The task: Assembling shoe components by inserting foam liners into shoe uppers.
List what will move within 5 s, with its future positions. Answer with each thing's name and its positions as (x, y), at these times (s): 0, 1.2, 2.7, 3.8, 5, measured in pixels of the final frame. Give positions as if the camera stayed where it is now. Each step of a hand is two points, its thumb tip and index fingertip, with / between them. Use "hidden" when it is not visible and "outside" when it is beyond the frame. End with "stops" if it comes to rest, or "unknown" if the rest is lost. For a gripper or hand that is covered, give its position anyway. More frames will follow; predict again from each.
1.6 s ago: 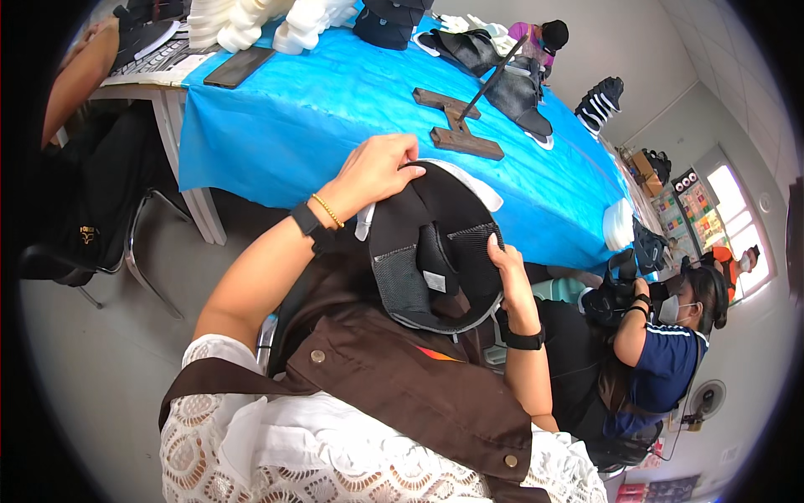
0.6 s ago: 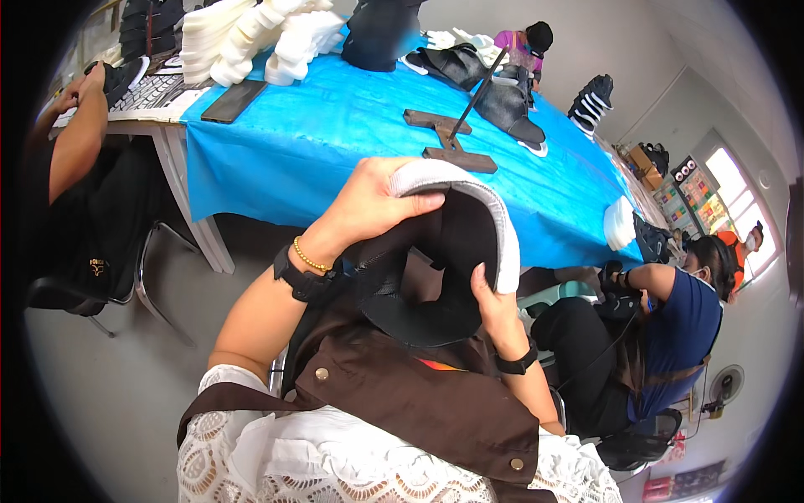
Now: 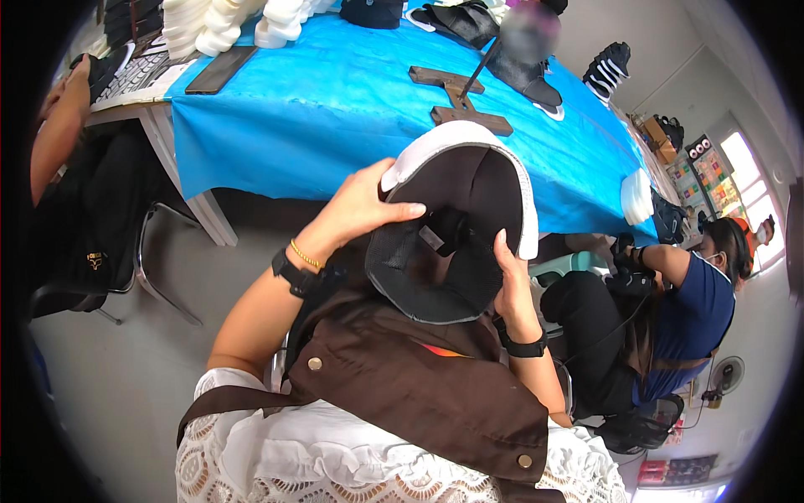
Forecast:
black shoe upper with white edge: (452, 224) (540, 256) (605, 85) outside outside
left hand: (420, 211)/(410, 172) (449, 288)/(455, 223) (589, 84)/(576, 66) outside outside
right hand: (501, 232)/(498, 211) (485, 292)/(487, 259) (606, 114)/(583, 91) (482, 118)/(485, 103) (473, 118)/(473, 103)

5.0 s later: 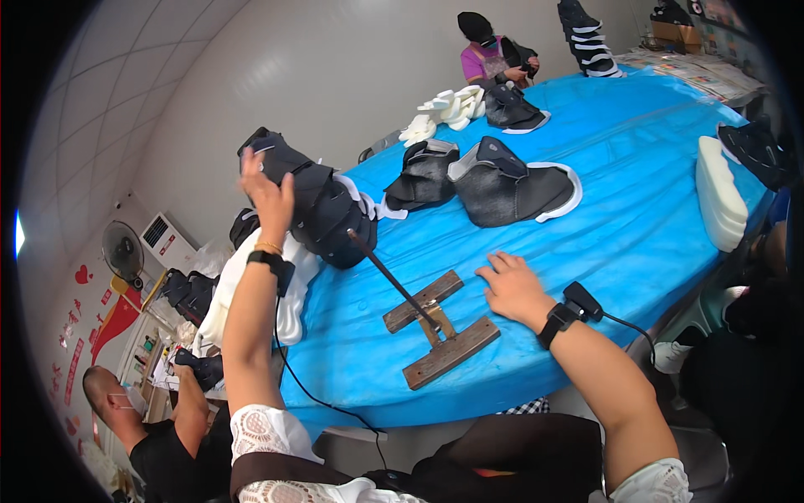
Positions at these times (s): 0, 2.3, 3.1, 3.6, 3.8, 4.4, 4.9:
black shoe upper with grey lining: (513, 186) (469, 260) (478, 284) (491, 287) (495, 300) (479, 320) (522, 314)
left hand: (288, 175)/(262, 153) (404, 370)/(402, 358) (520, 417)/(528, 409) (518, 406)/(525, 398) (514, 402)/(521, 393) (498, 402)/(501, 394) (465, 434)/(463, 432)
right hand: (488, 290)/(480, 271) (494, 316)/(514, 277) (493, 327)/(515, 298) (512, 320)/(528, 294) (513, 323)/(529, 296) (524, 324)/(534, 299) (564, 323)/(563, 294)

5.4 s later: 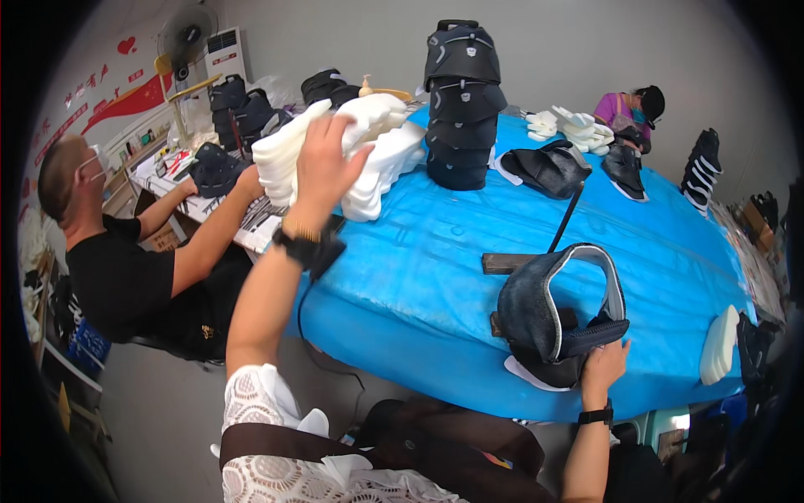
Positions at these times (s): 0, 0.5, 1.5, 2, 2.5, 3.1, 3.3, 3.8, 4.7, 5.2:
black shoe upper with grey lining: (559, 314) (553, 317) (553, 318) (551, 317) (556, 319) (660, 316) (622, 336) stops
white foam liner: hidden hidden (374, 101) (363, 86) (295, 49) (383, 214) (439, 293) (489, 423) (585, 443) (503, 434)
white foam liner: hidden hidden (367, 98) (356, 83) (286, 52) (372, 210) (430, 284) (484, 400) (363, 310) (442, 275)
left hand: (365, 148)/(353, 126) (367, 128)/(353, 123) (370, 112)/(368, 111) (349, 96)/(344, 95) (292, 56)/(288, 58) (368, 239)/(376, 224) (414, 318)/(416, 312) (468, 439)/(460, 433) (366, 332)/(361, 330) (440, 343)/(446, 277)
right hand: (597, 342)/(608, 327) (597, 339)/(607, 326) (598, 345)/(606, 332) (598, 349)/(607, 330) (612, 337)/(607, 336) (661, 366)/(662, 349) (642, 377)/(637, 372) (456, 458)/(511, 408) (584, 469)/(559, 427) (511, 469)/(528, 434)

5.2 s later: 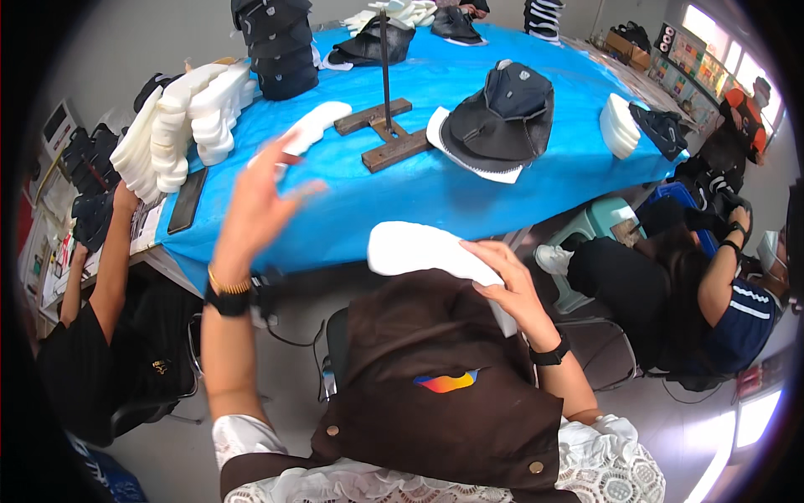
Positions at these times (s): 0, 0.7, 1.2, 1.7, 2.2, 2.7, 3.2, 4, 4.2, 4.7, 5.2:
black shoe upper with grey lining: (498, 119) (498, 119) (498, 119) (498, 119) (498, 119) (497, 124) (504, 132) (420, 268) (425, 274) (394, 281) (431, 303)
white foam liner: (440, 258) (446, 281) (444, 289) (451, 292) (430, 298) (386, 320) (382, 338) (353, 258) (357, 266) (317, 252) (326, 292)
left hand: (321, 194)/(297, 137) (410, 295)/(409, 265) (429, 297)/(425, 282) (424, 299)/(441, 291) (443, 311)/(416, 262) (374, 296)/(374, 294) (393, 345)/(371, 306) (323, 233)/(360, 223) (324, 246)/(356, 233) (266, 214)/(323, 212) (288, 253)/(357, 279)
right hand: (475, 289)/(465, 246) (460, 335)/(484, 266) (462, 300)/(459, 230) (464, 268)/(462, 232) (424, 299)/(436, 262) (524, 76)/(546, 61) (531, 98)/(538, 81) (441, 314)/(427, 305) (435, 347)/(424, 332) (417, 398)/(361, 380) (494, 359)/(438, 234)

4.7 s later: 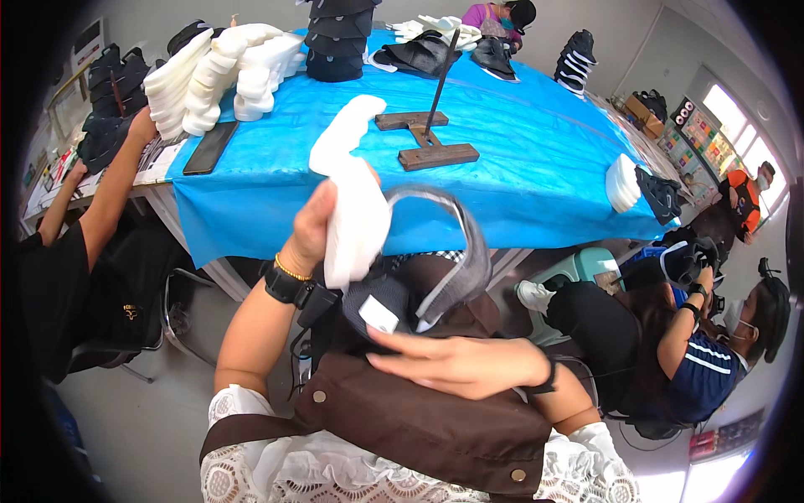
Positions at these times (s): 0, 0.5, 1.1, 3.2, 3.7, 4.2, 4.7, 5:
black shoe upper with grey lining: (415, 270) (447, 296) (469, 270) (450, 294) (443, 295) (437, 296) (464, 297) (470, 288)
white foam liner: (356, 224) (371, 258) (169, 154) (418, 296) (417, 302) (417, 307) (450, 312) (457, 293)
left hand: (323, 172)/(367, 190) (353, 210)/(397, 255) (105, 157)/(159, 103) (419, 310)/(416, 277) (421, 316)/(419, 283) (417, 317)/(420, 290) (448, 316)/(442, 290) (456, 311)/(446, 280)
right hand: (420, 383)/(371, 357) (494, 357)/(471, 233) (488, 317)/(505, 183) (453, 345)/(461, 248) unknown

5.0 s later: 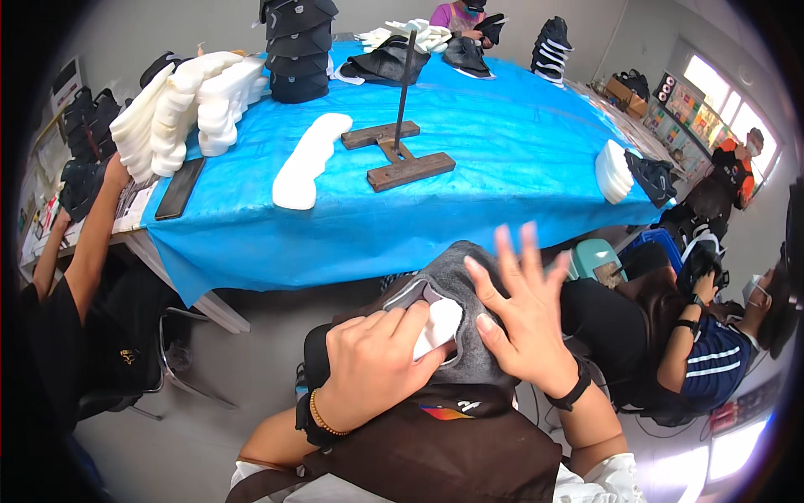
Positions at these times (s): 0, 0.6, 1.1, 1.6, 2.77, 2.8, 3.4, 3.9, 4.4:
black shoe upper with grey lining: (455, 314) (451, 294) (456, 310) (460, 315) (457, 320) (459, 320) (456, 324) (453, 324) (432, 324)
white foam liner: (438, 326) (467, 304) (456, 334) (478, 336) (458, 327) (461, 326) (470, 330) (472, 326) (431, 297)
left hand: (440, 343)/(424, 314) (454, 328)/(443, 315) (447, 326)/(438, 329) (455, 315)/(437, 305) (433, 312)/(406, 320) (435, 315)/(406, 327) (427, 311)/(409, 295) (413, 303)/(403, 309) (406, 272)/(391, 277)
right hand: (477, 318)/(479, 259) (444, 319)/(468, 237) (481, 320)/(479, 256) (495, 333)/(479, 266) (468, 351)/(481, 275) (471, 348)/(486, 273) (485, 350)/(482, 276) (489, 342)/(483, 271) (460, 315)/(476, 241)

